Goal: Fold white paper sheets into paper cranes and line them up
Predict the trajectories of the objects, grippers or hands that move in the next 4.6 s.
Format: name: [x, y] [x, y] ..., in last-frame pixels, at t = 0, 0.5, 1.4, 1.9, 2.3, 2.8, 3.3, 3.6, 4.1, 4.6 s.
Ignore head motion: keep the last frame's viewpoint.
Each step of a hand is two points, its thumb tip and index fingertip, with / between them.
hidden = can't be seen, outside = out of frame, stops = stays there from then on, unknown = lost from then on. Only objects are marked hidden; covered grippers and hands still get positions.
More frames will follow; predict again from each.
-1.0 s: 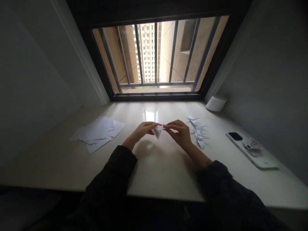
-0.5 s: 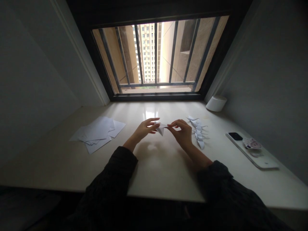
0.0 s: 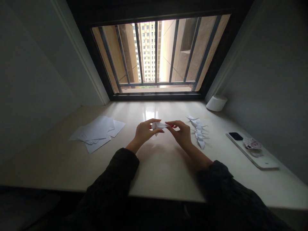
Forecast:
left hand: [164, 132]/[160, 121] [160, 127]/[157, 121] [161, 127]/[160, 121] [160, 127]/[160, 122] [161, 128]/[159, 122] [161, 128]/[161, 119] [161, 129]/[162, 120] [162, 132]/[163, 119] [162, 130]/[164, 122] [163, 130]/[165, 126]

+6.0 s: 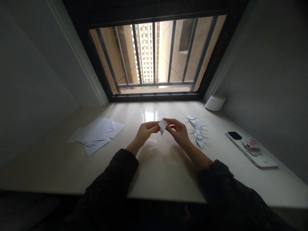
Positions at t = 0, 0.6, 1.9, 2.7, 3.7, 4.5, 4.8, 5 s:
right hand: [165, 126]/[164, 120] [164, 128]/[160, 124] [163, 128]/[163, 125] [165, 127]/[165, 125] [163, 126]/[161, 130] [163, 126]/[160, 129] [162, 128]/[161, 132] [162, 128]/[161, 132]

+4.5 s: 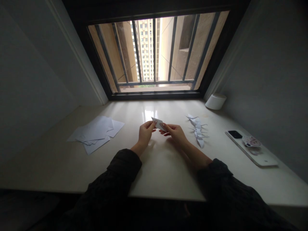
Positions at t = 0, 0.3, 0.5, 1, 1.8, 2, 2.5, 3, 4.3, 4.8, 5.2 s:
partly folded white paper crane: [159, 124] [160, 124] [160, 125] [160, 127] [158, 128] [156, 128] [159, 126] [161, 126] [155, 129] [161, 122] [157, 123]
left hand: [157, 122]/[158, 123] [160, 124]/[161, 124] [161, 124]/[161, 124] [158, 122]/[160, 122] [153, 120]/[156, 121] [148, 119]/[149, 118] [155, 119]/[157, 120] [158, 121]/[161, 121] [143, 116]/[147, 116] [159, 121]/[161, 124] [155, 119]/[157, 122]
right hand: [163, 125]/[160, 128] [162, 126]/[160, 130] [162, 127]/[160, 131] [160, 129]/[160, 132] [159, 129]/[159, 133] [158, 130]/[158, 134] [160, 128]/[160, 131] [161, 127]/[161, 133] [156, 130]/[156, 135] [164, 123]/[162, 118] [158, 128]/[159, 119]

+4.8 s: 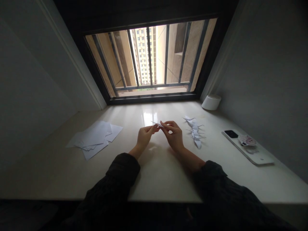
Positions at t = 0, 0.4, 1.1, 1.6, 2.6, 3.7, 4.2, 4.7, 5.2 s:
left hand: [157, 125]/[159, 127] [152, 123]/[155, 125] [155, 125]/[156, 126] [154, 125]/[155, 126] [153, 122]/[155, 122] [155, 124]/[155, 120] [160, 129]/[160, 125] [165, 135]/[165, 129] [160, 130]/[159, 125]
right hand: [162, 127]/[160, 122] [156, 131]/[156, 122] [161, 127]/[159, 128] [159, 130]/[159, 127] [160, 130]/[158, 130] [161, 129]/[160, 129] [163, 130]/[161, 125] [165, 130]/[160, 126] [164, 130]/[158, 124]

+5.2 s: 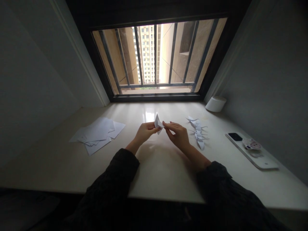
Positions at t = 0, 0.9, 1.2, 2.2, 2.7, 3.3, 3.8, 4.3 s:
left hand: [162, 129]/[162, 124] [161, 127]/[161, 123] [161, 128]/[162, 126] [156, 123]/[159, 124] [159, 129]/[163, 127] stops

